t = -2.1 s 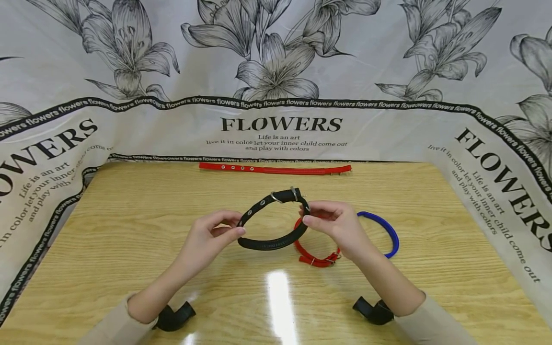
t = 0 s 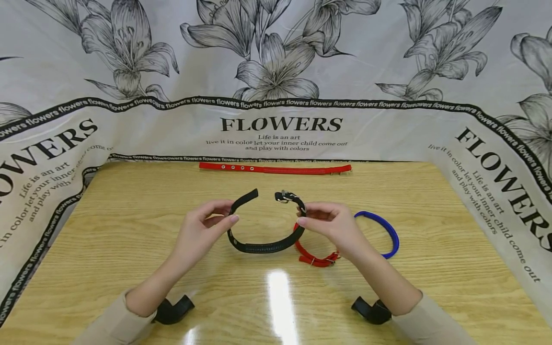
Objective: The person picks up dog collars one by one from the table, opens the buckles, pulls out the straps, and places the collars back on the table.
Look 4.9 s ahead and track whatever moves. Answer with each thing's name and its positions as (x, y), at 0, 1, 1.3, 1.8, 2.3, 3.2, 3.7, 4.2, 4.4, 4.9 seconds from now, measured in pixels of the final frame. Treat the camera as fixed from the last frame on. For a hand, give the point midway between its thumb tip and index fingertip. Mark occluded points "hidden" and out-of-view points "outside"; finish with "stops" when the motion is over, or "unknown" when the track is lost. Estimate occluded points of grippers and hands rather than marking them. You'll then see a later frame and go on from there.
black dog collar: (269, 248) (284, 219) (278, 211) (275, 202) (281, 184) stops
left hand: (245, 212) (206, 185) (200, 183) (191, 180) (196, 179) (210, 172) (210, 171) unknown
right hand: (307, 214) (349, 188) (356, 185) (366, 180) (375, 176) (357, 167) (351, 172) (351, 180) stops

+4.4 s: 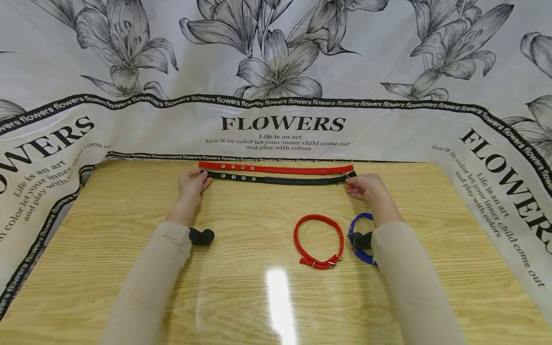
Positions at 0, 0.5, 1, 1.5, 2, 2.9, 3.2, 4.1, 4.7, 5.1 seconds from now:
red dog collar: (318, 217) (318, 217) (318, 217) (318, 217) (318, 217) (319, 217) (319, 217) (314, 217) (304, 218) (300, 227)
left hand: (217, 171) (215, 171) (205, 174) (206, 180) (248, 204) (308, 247) (314, 250) (308, 251) (305, 239) (302, 237)
right hand: (353, 180) (356, 182) (369, 179) (370, 183) (354, 207) (328, 261) (325, 265) (323, 264) (321, 248) (321, 243)

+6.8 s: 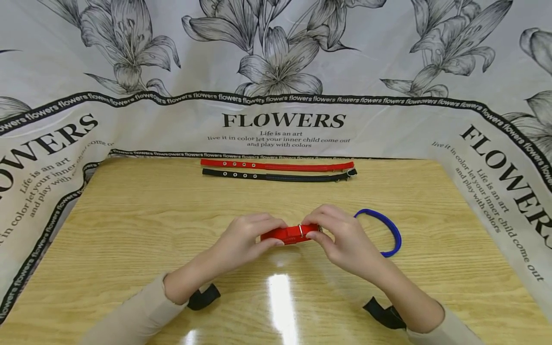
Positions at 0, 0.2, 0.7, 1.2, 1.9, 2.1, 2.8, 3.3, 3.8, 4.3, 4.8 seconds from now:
red dog collar: (291, 237) (289, 241) (288, 249) (286, 252) (284, 253) (287, 254) (281, 250) (280, 252) (280, 253) stops
left hand: (295, 237) (293, 237) (290, 240) (284, 240) (280, 238) (280, 237) (268, 225) (265, 222) (266, 227) (270, 230) (271, 231)
right hand: (313, 230) (312, 230) (314, 229) (312, 229) (314, 219) (318, 216) (314, 223) (315, 226) stops

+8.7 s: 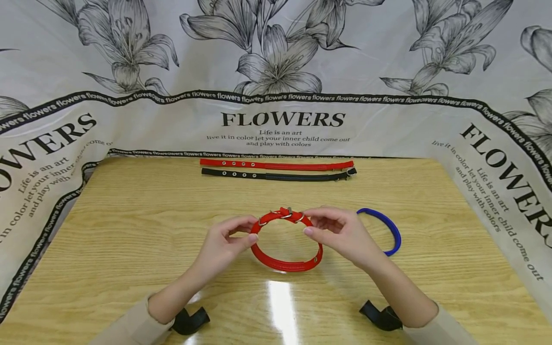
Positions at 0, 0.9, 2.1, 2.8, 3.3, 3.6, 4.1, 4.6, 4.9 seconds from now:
red dog collar: (278, 265) (273, 261) (265, 252) (263, 245) (267, 241) (270, 232) (272, 223) (275, 218) (277, 204)
left hand: (268, 230) (260, 224) (240, 209) (227, 195) (225, 197) (217, 194) (219, 193) (220, 193) (216, 188)
right hand: (312, 224) (319, 224) (329, 215) (341, 206) (351, 199) (357, 193) (361, 185) (366, 178) (366, 174)

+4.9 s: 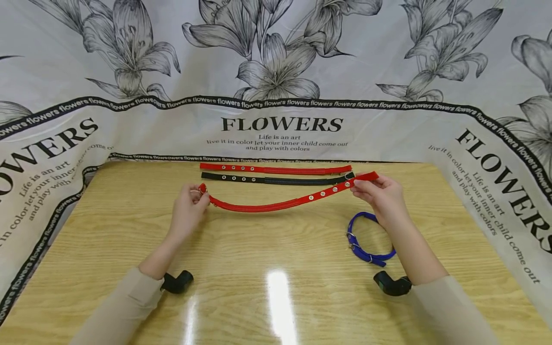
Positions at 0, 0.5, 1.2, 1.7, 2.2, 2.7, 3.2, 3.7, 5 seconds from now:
red dog collar: (276, 207) (278, 193) stops
left hand: (215, 192) (212, 184) (211, 177) (214, 179) (211, 180) (212, 179) (203, 172) (233, 183) (341, 222)
right hand: (363, 178) (365, 174) (358, 180) (359, 182) (360, 186) (364, 184) (380, 181) (398, 192) (395, 233)

